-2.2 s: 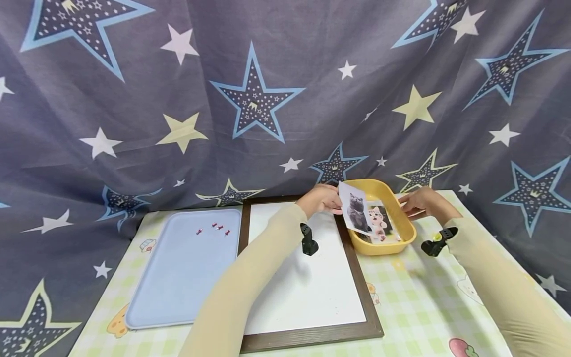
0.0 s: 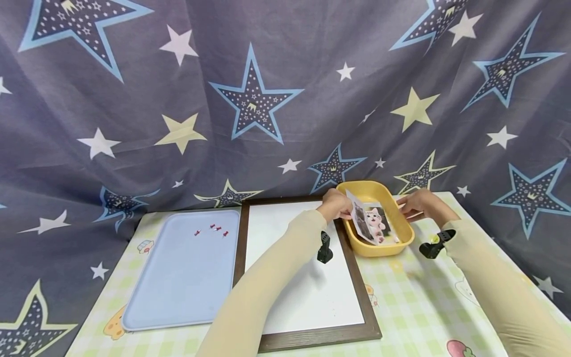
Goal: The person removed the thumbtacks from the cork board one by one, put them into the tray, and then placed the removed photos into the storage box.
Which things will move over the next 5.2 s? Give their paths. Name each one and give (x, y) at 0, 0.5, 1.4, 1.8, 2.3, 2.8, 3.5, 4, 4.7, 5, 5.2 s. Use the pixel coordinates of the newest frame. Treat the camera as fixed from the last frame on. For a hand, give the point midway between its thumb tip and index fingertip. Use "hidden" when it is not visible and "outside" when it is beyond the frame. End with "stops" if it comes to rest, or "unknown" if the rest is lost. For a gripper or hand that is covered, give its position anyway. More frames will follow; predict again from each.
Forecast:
photo of a gray cat: (360, 216) (361, 217) (363, 218) (365, 220) (366, 221) (367, 221) (369, 221) (371, 222) stops
left hand: (342, 208) (343, 209) (344, 208) (342, 204) (341, 198) (346, 195) (349, 196) (350, 198) stops

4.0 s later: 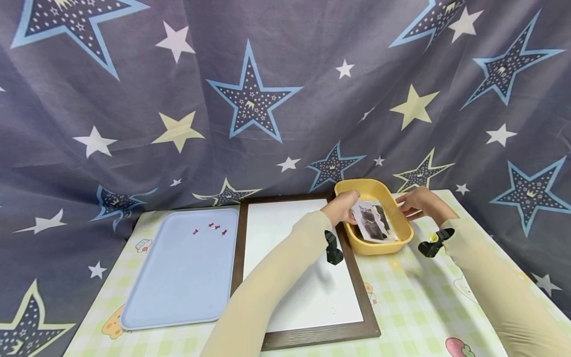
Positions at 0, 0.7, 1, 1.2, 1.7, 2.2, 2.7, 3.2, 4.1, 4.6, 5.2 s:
left hand: (349, 196) (351, 199) (352, 198) (352, 199) (352, 199) (352, 199) (352, 199) (352, 200) (336, 185) (291, 180) (277, 200)
right hand: (389, 205) (390, 205) (389, 205) (389, 206) (388, 206) (389, 205) (388, 205) (388, 205) (378, 186) (327, 169) (293, 203)

